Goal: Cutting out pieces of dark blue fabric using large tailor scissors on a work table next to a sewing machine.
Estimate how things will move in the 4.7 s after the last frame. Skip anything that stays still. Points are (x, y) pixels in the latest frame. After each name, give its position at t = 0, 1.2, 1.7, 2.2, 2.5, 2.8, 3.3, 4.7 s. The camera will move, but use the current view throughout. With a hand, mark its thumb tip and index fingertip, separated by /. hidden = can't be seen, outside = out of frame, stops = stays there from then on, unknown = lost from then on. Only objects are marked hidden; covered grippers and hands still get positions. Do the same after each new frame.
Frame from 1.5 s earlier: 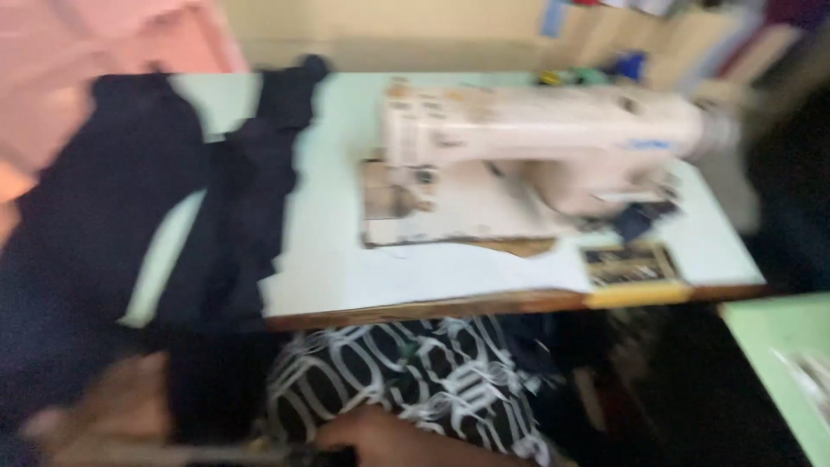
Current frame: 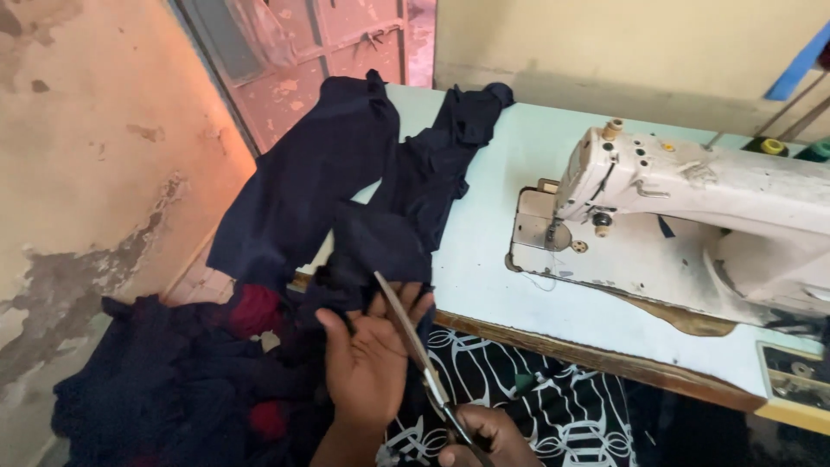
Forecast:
large tailor scissors: (429, 376) hidden hidden (499, 367) (429, 370) (411, 374) (404, 362) (420, 357)
long strip of dark blue fabric pieces: (402, 214) hidden hidden (461, 228) (359, 237) (364, 219) (366, 212) (393, 206)
left hand: (321, 317)/(375, 308) (512, 176)/(527, 177) (470, 204)/(481, 205) (327, 264)/(339, 317) (204, 290)/(258, 280) (231, 309)/(264, 297) (284, 289)/(355, 282) (314, 310)/(368, 312)

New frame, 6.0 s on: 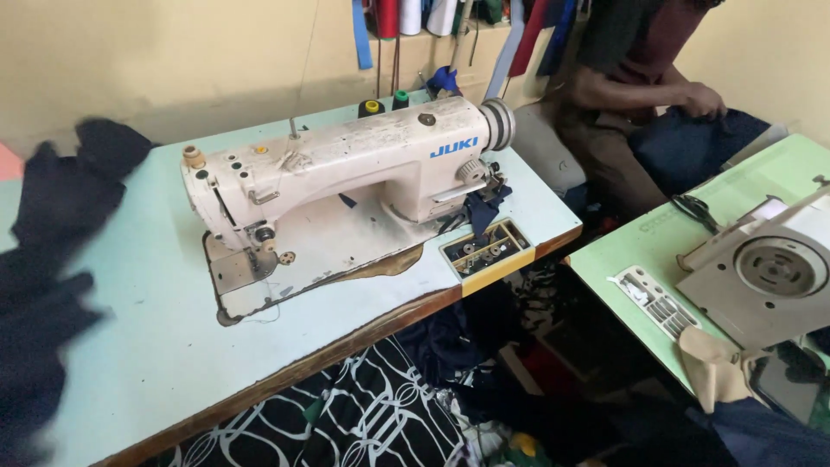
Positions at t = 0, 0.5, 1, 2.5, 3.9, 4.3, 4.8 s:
long strip of dark blue fabric pieces: hidden (80, 411) outside outside (66, 444) (2, 446) outside

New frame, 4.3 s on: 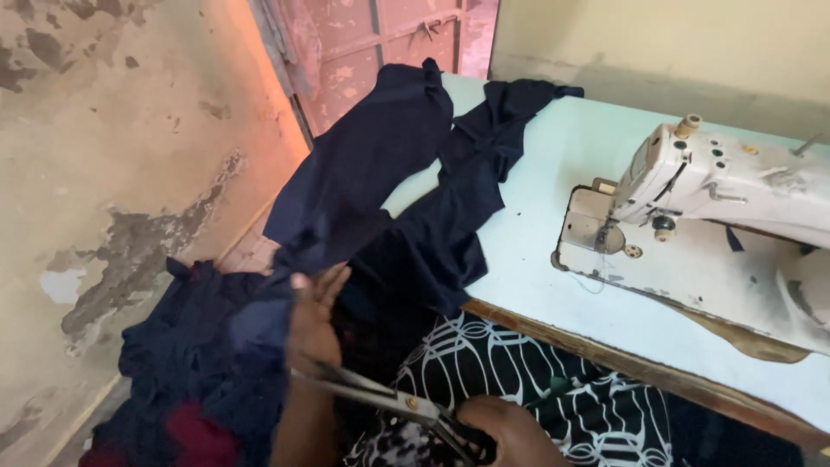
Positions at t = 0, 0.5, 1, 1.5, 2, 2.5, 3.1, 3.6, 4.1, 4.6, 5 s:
large tailor scissors: (402, 402) (429, 392) (440, 386) (451, 373) (429, 391) (413, 396) (410, 415) (430, 392) (431, 391) (450, 376) (454, 371)
long strip of dark blue fabric pieces: (434, 227) (432, 218) (441, 226) (441, 224) (449, 227) (446, 223) (394, 235) (428, 229) (435, 227) (447, 217) (437, 218)
left hand: (299, 283)/(336, 272) (303, 298)/(372, 303) (323, 305)/(415, 292) (335, 311)/(424, 272) (414, 319)/(416, 312) (359, 290)/(404, 272) (201, 331)/(262, 300) (319, 312)/(383, 302) (322, 319)/(393, 294) (331, 318)/(400, 309) (343, 322)/(415, 292)
right hand: (446, 460)/(452, 433) (451, 455)/(463, 454) (446, 445)/(481, 446) (445, 437)/(480, 442) (441, 456)/(458, 447) (426, 463)/(475, 454) (444, 457)/(464, 461) (454, 457)/(464, 459) (441, 447)/(458, 451) (469, 440)/(466, 440) (453, 441)/(479, 438)

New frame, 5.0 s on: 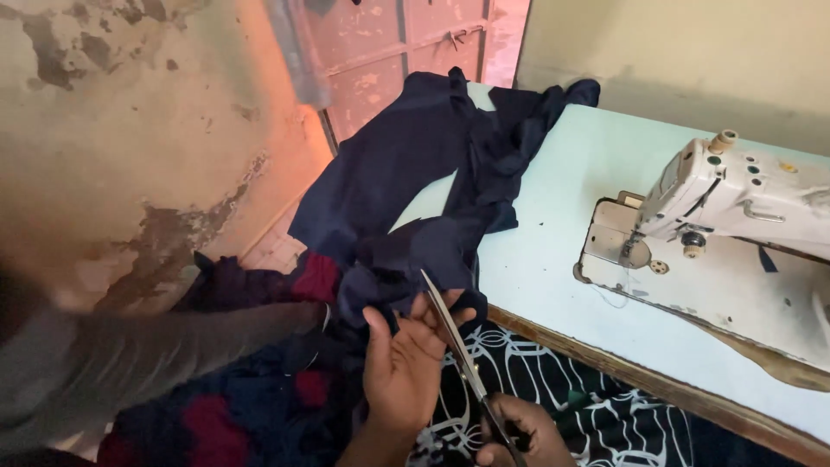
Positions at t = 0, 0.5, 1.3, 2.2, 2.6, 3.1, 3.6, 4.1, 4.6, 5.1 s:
large tailor scissors: (471, 372) (466, 381) (420, 401) (449, 398) (447, 401) (463, 384) (460, 385) (394, 429) (400, 420) (474, 392)
long strip of dark blue fabric pieces: (460, 221) (463, 222) (452, 223) (484, 247) (478, 250) (479, 250) (480, 247) (477, 252) (465, 261) (387, 223)
left hand: (366, 318)/(437, 292) (358, 323)/(408, 292) (353, 283)/(380, 269) (339, 296)/(390, 303) (334, 306)/(409, 313) (331, 312)/(411, 302) (328, 312)/(409, 291) (408, 364)/(415, 371) (334, 320)/(374, 308) (217, 300)/(275, 291)
right hand: (468, 441)/(494, 441) (492, 446)/(479, 454) (446, 466)/(473, 452) (469, 463)/(483, 466) (468, 460)/(484, 447) (476, 451)/(480, 456) (467, 453)/(480, 452) outside/(471, 465) outside/(462, 464) outside/(491, 457)

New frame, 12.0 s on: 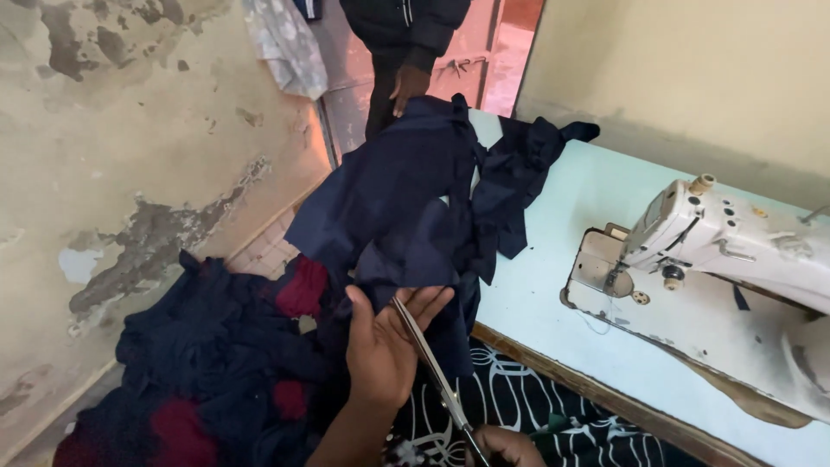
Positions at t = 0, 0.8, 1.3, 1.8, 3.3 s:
large tailor scissors: (449, 397) (456, 380) (454, 388) (443, 384) (437, 412)
long strip of dark blue fabric pieces: (460, 233) (452, 238) (461, 237) (465, 243) (467, 261)
left hand: (349, 294)/(418, 296) (359, 305)/(429, 291) (350, 308)/(412, 299) (388, 328)/(387, 304) (332, 321)/(411, 327)
right hand: (462, 458)/(470, 465) (468, 454)/(469, 458) (449, 455)/(476, 460) (453, 457)/(461, 462) outside

